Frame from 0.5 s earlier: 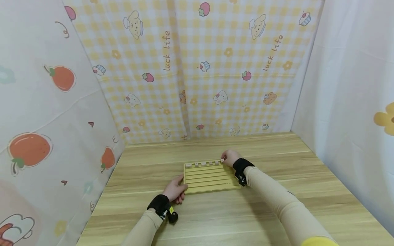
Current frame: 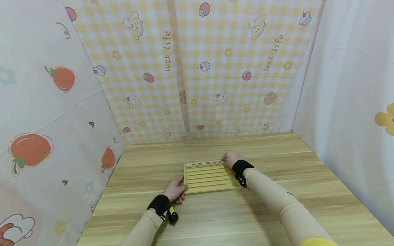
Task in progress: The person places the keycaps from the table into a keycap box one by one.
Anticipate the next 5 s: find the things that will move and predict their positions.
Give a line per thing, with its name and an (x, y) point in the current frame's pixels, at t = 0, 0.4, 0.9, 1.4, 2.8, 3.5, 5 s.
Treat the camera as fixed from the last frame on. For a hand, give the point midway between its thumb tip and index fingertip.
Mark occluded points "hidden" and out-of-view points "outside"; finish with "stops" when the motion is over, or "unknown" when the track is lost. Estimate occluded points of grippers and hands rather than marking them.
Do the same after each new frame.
small beige keycap: hidden hidden hidden (243, 174) (242, 171) (238, 160) (232, 155)
right hand: (220, 163) (220, 163) (237, 162) (257, 171) (240, 169) (237, 160) (230, 157)

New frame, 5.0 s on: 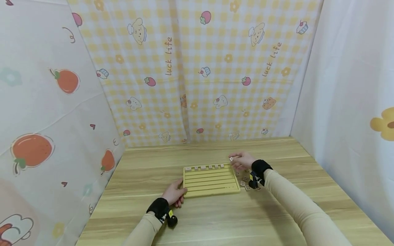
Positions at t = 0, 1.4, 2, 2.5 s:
right hand: (230, 160) (228, 161) (227, 165) (226, 167)

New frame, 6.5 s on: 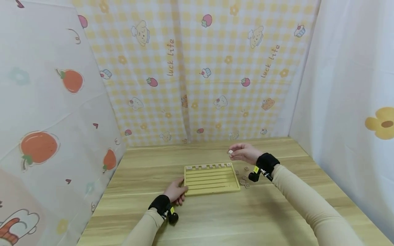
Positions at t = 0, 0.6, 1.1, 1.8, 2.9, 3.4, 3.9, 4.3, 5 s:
small beige keycap: (230, 152) (196, 165) (189, 169) stops
small beige keycap: (246, 169) (246, 169) (246, 169) (246, 169) hidden (245, 167) (238, 154) (232, 154) (200, 164)
right hand: (228, 153) (195, 168) (187, 171) (186, 171) (232, 163) (246, 168) (237, 155) (231, 153) (198, 166)

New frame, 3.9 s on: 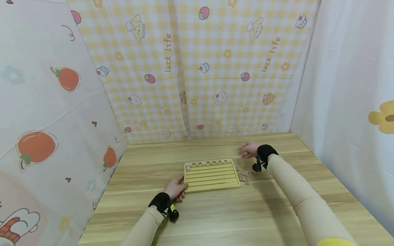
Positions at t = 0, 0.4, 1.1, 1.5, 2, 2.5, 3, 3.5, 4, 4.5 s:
small beige keycap: (238, 151) (232, 151) (200, 161) (193, 165) stops
small beige keycap: (254, 171) (254, 171) (254, 171) (254, 171) (254, 171) (254, 171) (254, 171) (254, 171) (255, 171) (241, 150)
right hand: (237, 152) (231, 150) (198, 163) (191, 168) (190, 169) (191, 168) (198, 165) (246, 165) (253, 173) (240, 150)

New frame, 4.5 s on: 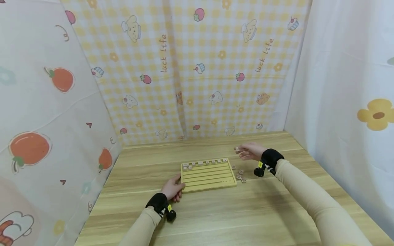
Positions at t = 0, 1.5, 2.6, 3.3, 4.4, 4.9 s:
small beige keycap: (237, 149) (197, 162) (194, 165) stops
small beige keycap: (234, 167) (234, 167) (234, 167) (234, 167) (233, 166) (231, 151)
right hand: (236, 149) (194, 165) (192, 168) (193, 168) (230, 167) (229, 151)

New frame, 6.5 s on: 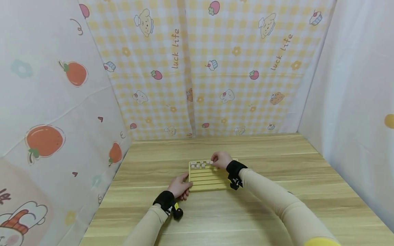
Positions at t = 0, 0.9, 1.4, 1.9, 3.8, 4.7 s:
small beige keycap: (250, 174) (250, 174) (250, 174) hidden (247, 151) (227, 154)
right hand: (210, 164) (206, 168) (208, 167) (212, 165) (246, 150) (225, 154)

